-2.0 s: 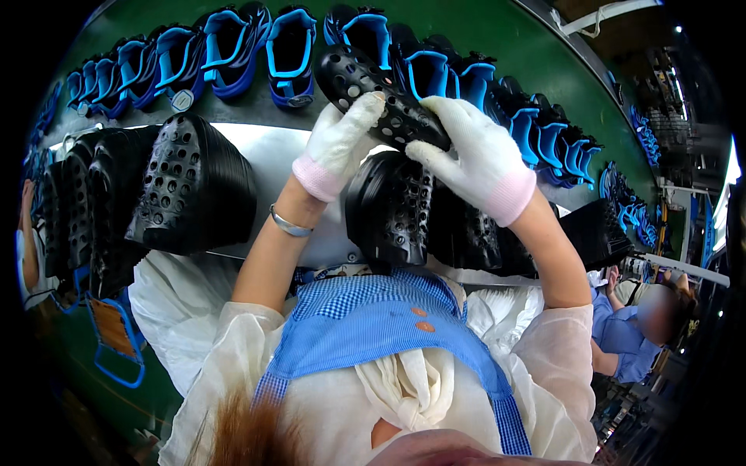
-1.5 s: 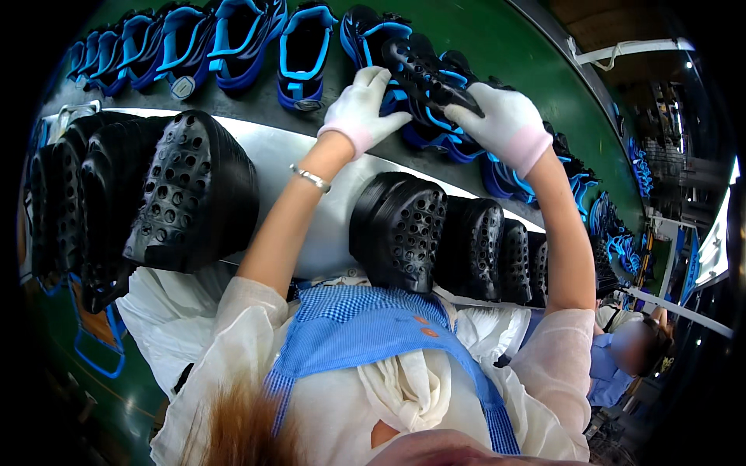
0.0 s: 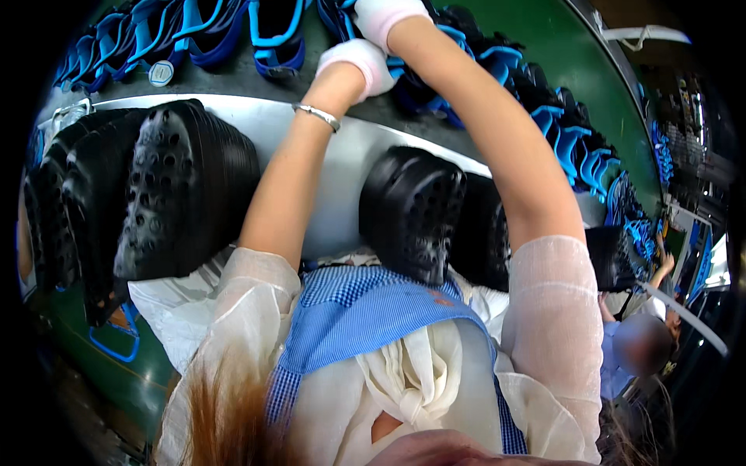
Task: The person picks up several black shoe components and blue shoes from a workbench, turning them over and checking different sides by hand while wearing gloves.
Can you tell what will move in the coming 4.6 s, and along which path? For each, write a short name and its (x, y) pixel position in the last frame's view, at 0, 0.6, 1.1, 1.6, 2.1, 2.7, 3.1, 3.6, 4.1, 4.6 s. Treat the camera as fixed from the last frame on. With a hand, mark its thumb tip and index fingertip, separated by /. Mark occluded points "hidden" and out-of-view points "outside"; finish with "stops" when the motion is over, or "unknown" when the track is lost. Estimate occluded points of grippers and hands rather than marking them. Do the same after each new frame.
black perforated shoe insert: (429, 221) (423, 211) (440, 235) (412, 122) (432, 74) (434, 61) hidden hidden hidden hidden
blue and black shoe: (347, 23) (319, 49) (253, 18) stops
blue and black shoe: (441, 105) (441, 105) (441, 105) (441, 105) (441, 105) (395, 57) (388, 44) (372, 24) (352, 21) (338, 34)
left hand: (397, 76)/(377, 70) (323, 53)/(302, 10) (395, 85)/(389, 58) (390, 82)/(409, 69) (399, 8)/outside outside (378, 24)/(365, 19) (393, 71)/(376, 50) (352, 65)/(343, 55) (359, 61)/(338, 55)
right hand: (366, 12)/(364, 17) (439, 272)/(453, 221) (452, 300)/(470, 252) (428, 201)/(460, 137) (457, 112)/(482, 104) (454, 60)/(470, 69) (392, 30)/(410, 36) (367, 28)/(371, 28) (321, 30)/(319, 21) (341, 24)/(332, 14)

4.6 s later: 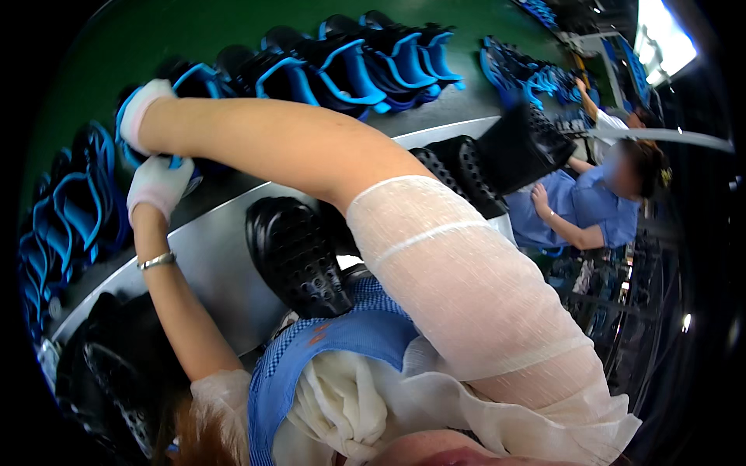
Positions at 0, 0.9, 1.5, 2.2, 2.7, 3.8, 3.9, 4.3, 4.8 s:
black perforated shoe insert: (390, 217) (390, 217) (394, 212) (198, 179) (180, 138) hidden hidden hidden hidden
blue and black shoe: (157, 149) (144, 150) (85, 214) stops
blue and black shoe: (200, 82) (200, 82) (200, 82) (200, 82) (200, 82) (163, 117) (163, 122) (154, 121) (146, 155)
left hand: (189, 153)/(175, 159) (169, 151)/(146, 136) (213, 170)/(203, 154) (176, 181)/(196, 149) (148, 153)/(167, 126) (214, 142)/(204, 147) (210, 147)/(203, 149) (208, 138)/(195, 147) (159, 148)/(138, 135)
right hand: (155, 137)/(146, 132) (430, 253)/(419, 200) (432, 252)/(424, 201) (255, 221)/(249, 154) (200, 175)/(230, 134) (165, 130)/(178, 116) (164, 128)/(174, 115) (150, 118)/(160, 113) (362, 168)/(360, 140)

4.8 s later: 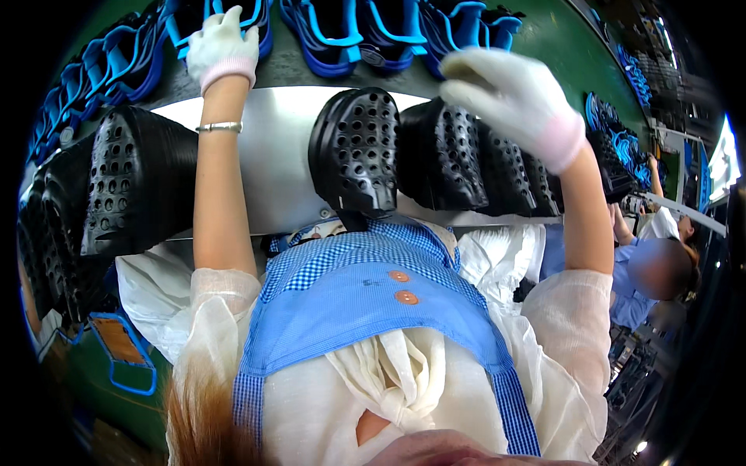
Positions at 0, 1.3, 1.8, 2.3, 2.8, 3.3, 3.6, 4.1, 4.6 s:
black perforated shoe insert: (459, 157) (313, 61) (337, 28) hidden hidden hidden hidden hidden hidden
blue and black shoe: (241, 23) (206, 20) (206, 20) (206, 20) (206, 20) (206, 20) (206, 20) (237, 13) (235, 6)
blue and black shoe: (325, 35) (325, 35) (325, 35) (290, 13) (283, 19) (275, 16) (277, 17) (315, 19) (315, 19)
left hand: (256, 23)/(242, 5) (265, 21)/(313, 1) (297, 33)/(287, 29) (329, 52)/(318, 53) (323, 52)/(310, 56) (313, 54)/(298, 55) (316, 50)/(298, 52) (249, 38)/(233, 12) (283, 38)/(272, 1)
right hand: (446, 91)/(452, 73) (354, 125)/(361, 63) (348, 35)/(383, 29) (295, 21)/(317, 18) (301, 17)/(300, 17) (290, 25)/(285, 18) (293, 22)/(284, 17) (497, 140)/(496, 123) (458, 210)/(470, 154)

